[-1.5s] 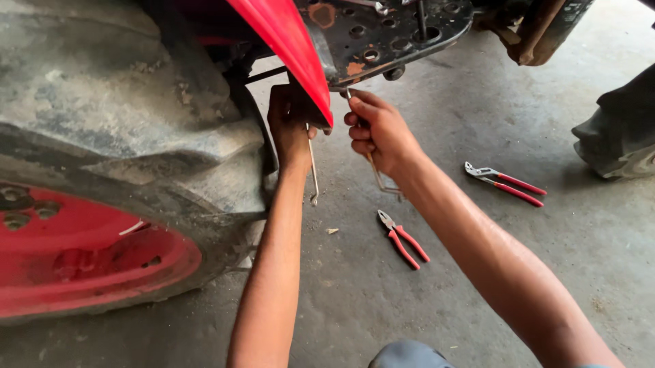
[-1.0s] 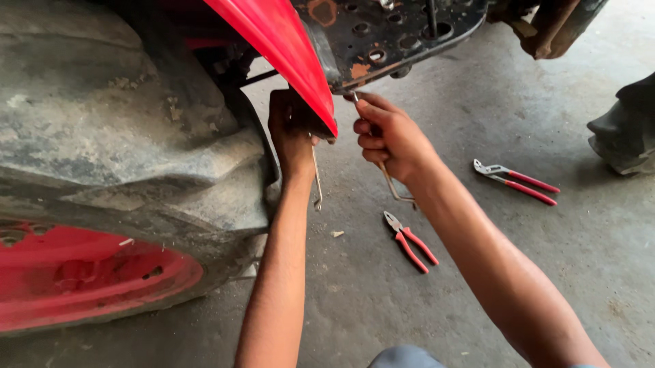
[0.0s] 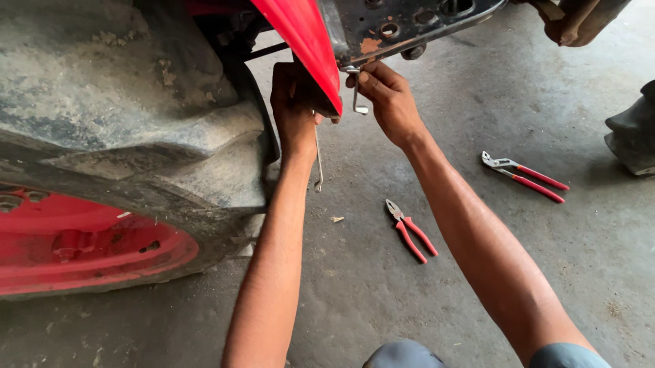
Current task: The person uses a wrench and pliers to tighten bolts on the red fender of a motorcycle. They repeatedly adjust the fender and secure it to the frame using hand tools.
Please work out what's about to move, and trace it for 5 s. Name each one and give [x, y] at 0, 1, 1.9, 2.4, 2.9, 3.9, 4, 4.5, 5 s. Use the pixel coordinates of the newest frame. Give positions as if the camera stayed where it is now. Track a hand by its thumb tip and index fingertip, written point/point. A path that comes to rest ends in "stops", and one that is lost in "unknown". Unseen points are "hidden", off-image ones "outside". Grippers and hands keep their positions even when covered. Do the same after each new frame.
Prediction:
offset ring wrench with yellowish shank: [356, 94] [383, 132] [358, 107] [361, 103] [383, 138] hidden hidden hidden [367, 131]
left hand: [313, 80]/[310, 80] [318, 85]/[311, 78] [307, 72]/[311, 75] [307, 69]/[312, 72] [312, 79]/[310, 73] [307, 66]/[311, 72] [308, 66]/[312, 72] [310, 69]/[312, 74] [306, 74]/[309, 74]
right hand: [363, 75]/[352, 73] [372, 88]/[359, 103] [368, 64]/[350, 91] [365, 61]/[350, 89] [368, 85]/[367, 101] [349, 67]/[358, 33] [345, 70]/[354, 39] [347, 77]/[353, 49] [349, 81]/[356, 78]

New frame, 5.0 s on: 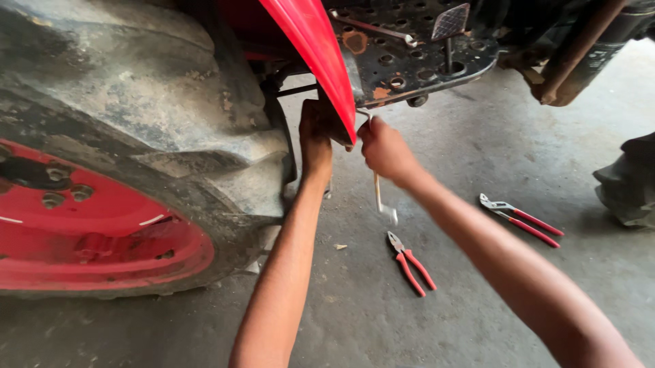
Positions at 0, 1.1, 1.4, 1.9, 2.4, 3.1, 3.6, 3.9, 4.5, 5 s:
offset ring wrench with yellowish shank: [375, 167] [385, 167] [375, 124] [387, 169] [381, 169] [376, 122] [376, 125] [388, 167] [374, 120] [382, 169]
right hand: [362, 123]/[368, 121] [372, 136]/[371, 142] [368, 129]/[372, 112] [366, 136]/[365, 141] [373, 135]/[372, 141] [368, 119]/[366, 106] [371, 127]/[371, 108] [365, 135]/[360, 142] [369, 124]/[369, 107] [371, 136]/[369, 140]

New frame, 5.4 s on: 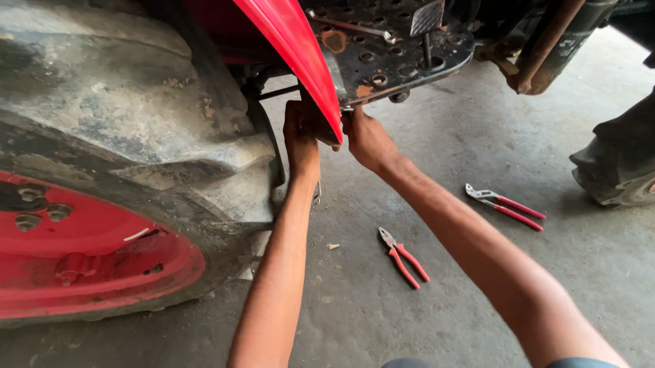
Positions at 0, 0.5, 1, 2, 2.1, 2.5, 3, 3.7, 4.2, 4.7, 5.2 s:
offset ring wrench with yellowish shank: [357, 119] [366, 153] [354, 117] [360, 121] [358, 119] [356, 119] [366, 171] [361, 173] [357, 174] [356, 119] [356, 117]
left hand: [310, 117]/[312, 114] [311, 118]/[312, 117] [314, 115]/[314, 113] [314, 120]/[314, 116] [314, 118]/[314, 116] [308, 110]/[311, 114] [311, 112]/[313, 114] [323, 117]/[318, 114] stops
right hand: [346, 122]/[350, 97] [354, 127]/[355, 128] [346, 122]/[347, 103] [352, 129]/[355, 102] [350, 123]/[352, 98] [351, 124]/[350, 107] [356, 131]/[355, 140] [342, 122]/[340, 113] [340, 146]/[340, 152] [346, 120]/[352, 98] [348, 118]/[348, 102]

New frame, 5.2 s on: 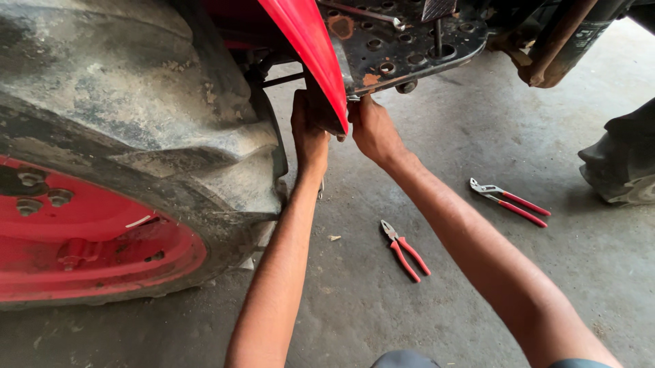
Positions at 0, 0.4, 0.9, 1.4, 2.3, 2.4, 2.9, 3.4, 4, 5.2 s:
offset ring wrench with yellowish shank: [361, 107] [362, 110] [362, 113] [359, 108] [377, 153] [373, 159] [360, 109] [372, 151] [364, 110] [361, 109]
right hand: [354, 108]/[355, 91] [352, 126]/[353, 120] [357, 117]/[364, 113] [354, 115]/[354, 93] [358, 130]/[354, 134] [362, 131]/[358, 134] [356, 122]/[360, 87] [355, 124]/[358, 121] [356, 119]/[360, 109] [357, 121]/[360, 90]

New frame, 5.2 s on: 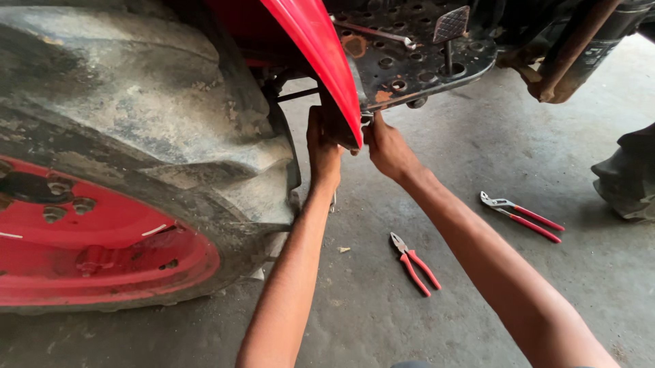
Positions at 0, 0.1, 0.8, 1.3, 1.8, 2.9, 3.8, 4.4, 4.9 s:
offset ring wrench with yellowish shank: [372, 124] [371, 123] [390, 167] [373, 122] [372, 124] hidden [381, 162] [370, 122] [392, 165]
left hand: [341, 121]/[337, 119] [343, 121]/[338, 119] [336, 116]/[335, 118] [339, 118]/[335, 121] [335, 114]/[336, 120] [334, 115]/[334, 122] [335, 117]/[338, 116] [335, 114]/[336, 121] [338, 115]/[335, 104]
right hand: [368, 136]/[371, 105] [368, 136]/[369, 103] [372, 146]/[368, 149] [368, 135]/[367, 113] [367, 135]/[372, 115] [362, 128]/[366, 107] [375, 146]/[372, 145] [367, 132]/[370, 105] [376, 143]/[376, 146]

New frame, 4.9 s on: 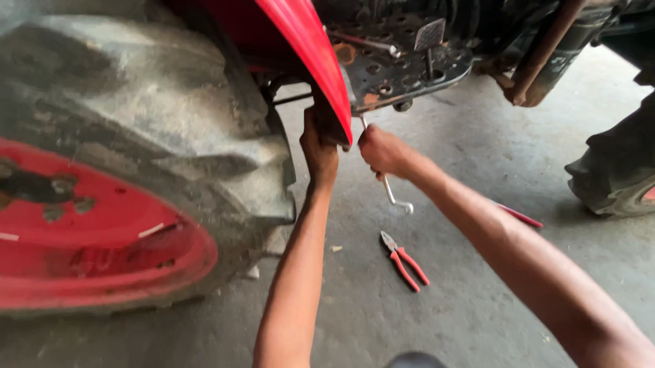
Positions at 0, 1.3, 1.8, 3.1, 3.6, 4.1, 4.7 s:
offset ring wrench with yellowish shank: [381, 167] hidden [381, 164] [359, 128] [374, 166] [362, 128] [363, 127]
right hand: [365, 146]/[366, 149] [346, 124]/[349, 102] [371, 164]/[364, 161] [350, 126]/[346, 124] [362, 155]/[356, 148] [357, 137]/[358, 128] [358, 141]/[357, 126]

